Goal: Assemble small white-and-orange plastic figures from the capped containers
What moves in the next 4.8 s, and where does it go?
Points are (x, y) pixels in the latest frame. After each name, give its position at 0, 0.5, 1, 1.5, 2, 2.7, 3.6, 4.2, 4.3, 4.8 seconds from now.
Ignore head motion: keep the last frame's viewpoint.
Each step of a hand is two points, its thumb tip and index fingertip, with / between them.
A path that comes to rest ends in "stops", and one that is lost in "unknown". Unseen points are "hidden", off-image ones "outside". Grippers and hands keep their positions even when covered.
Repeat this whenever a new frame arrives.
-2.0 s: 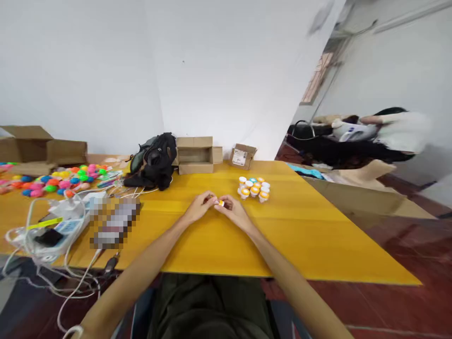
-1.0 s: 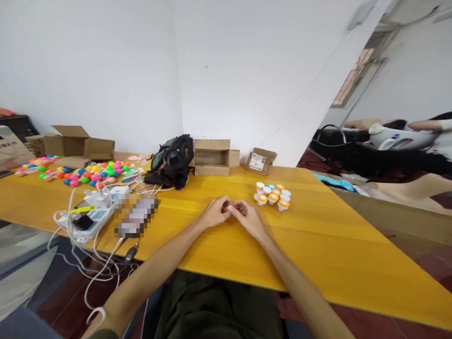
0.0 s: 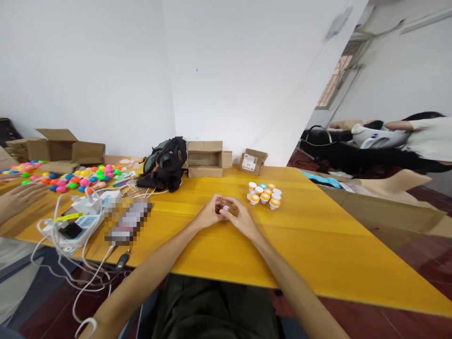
orange round container base: (225, 209) (225, 210) (226, 212) (226, 215) (224, 218) (222, 222) (217, 208) stops
left hand: (233, 218)/(224, 203) (234, 220)/(225, 202) (234, 219)/(225, 203) (233, 221)/(228, 201) (171, 157)/(176, 155) (173, 151)/(171, 148) (225, 215)/(220, 209) (223, 212)/(220, 209) stops
right hand: (220, 210)/(219, 201) (220, 210)/(221, 200) (222, 210)/(218, 200) (225, 205)/(223, 194) (174, 156)/(171, 155) (165, 173)/(167, 176) (216, 206)/(215, 202) (218, 205)/(217, 202) (218, 206)/(217, 198) (216, 206)/(214, 197)

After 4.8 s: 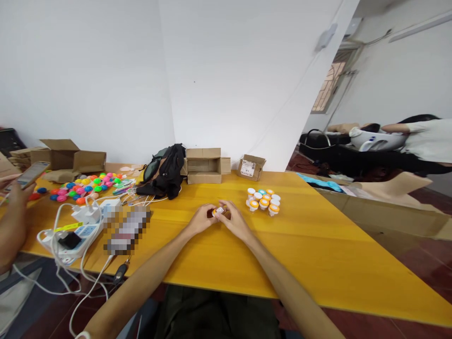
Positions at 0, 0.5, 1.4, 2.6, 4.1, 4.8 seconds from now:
clear plastic cap: (220, 210) (220, 210) (227, 201) (215, 197) stops
right hand: (216, 212)/(214, 203) (216, 212)/(215, 204) (224, 203)/(222, 198) (216, 218)/(216, 211) stops

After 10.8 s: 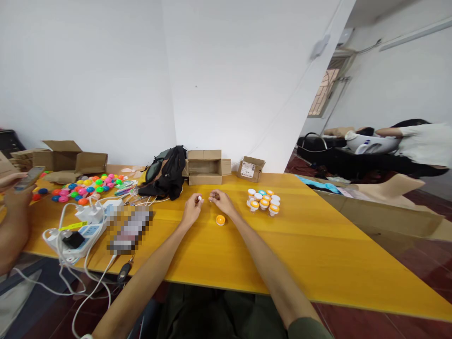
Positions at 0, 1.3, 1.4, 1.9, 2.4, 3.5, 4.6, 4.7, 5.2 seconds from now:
orange round container base: (220, 220) (207, 215) stops
small white plastic figure: (199, 199) (200, 196) (203, 197) (215, 207) stops
left hand: (202, 200)/(204, 197) (203, 198)/(204, 196) (206, 199)/(207, 197) (217, 210)/(218, 206) (220, 210)/(221, 207) (218, 212)/(217, 208) (219, 211)/(218, 210) stops
right hand: (208, 199)/(208, 196) (208, 196)/(209, 192) (211, 198)/(212, 193) (217, 208)/(215, 207) (219, 209)/(219, 211) (222, 205)/(222, 209) (217, 207)/(218, 211) stops

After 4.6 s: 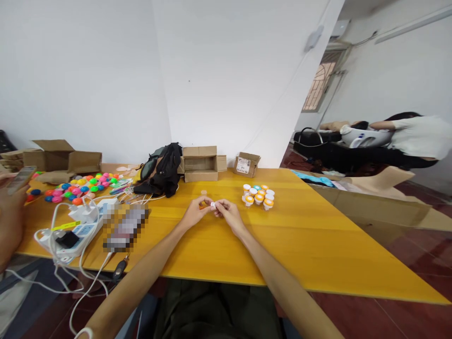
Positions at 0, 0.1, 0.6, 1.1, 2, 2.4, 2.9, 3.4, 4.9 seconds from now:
small translucent plastic piece: hidden hidden hidden hidden hidden hidden hidden (208, 200) (200, 194)
left hand: (215, 207)/(214, 206) (215, 206)/(214, 206) (216, 205)/(214, 204) (216, 206)/(214, 206) (213, 202)/(212, 201) (199, 197)/(201, 199) (196, 199)/(199, 200) (213, 203)/(213, 202) (201, 195)/(202, 194)

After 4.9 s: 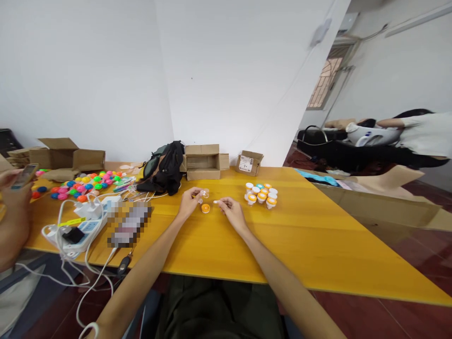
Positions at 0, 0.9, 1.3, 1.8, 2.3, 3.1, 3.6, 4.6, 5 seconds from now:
orange round container base: (206, 208) (206, 208) (206, 208) (206, 208) (206, 209) (210, 203) (211, 202) stops
small white disc: hidden hidden hidden hidden hidden hidden hidden (211, 203) (216, 222)
left hand: (204, 193)/(205, 192) (199, 202)/(202, 200) (203, 201)/(205, 200) (197, 201)/(202, 200) (199, 195)/(202, 198) (213, 202)/(213, 199) (215, 204)/(214, 199) (213, 198)/(213, 196) (213, 199)/(212, 197)
right hand: (216, 201)/(217, 204) (213, 206)/(205, 205) (213, 201)/(207, 200) (207, 197)/(202, 194) (202, 216)/(202, 207) (205, 209)/(208, 200) (206, 206)/(209, 201) (211, 198)/(210, 202) (210, 200)/(211, 201)

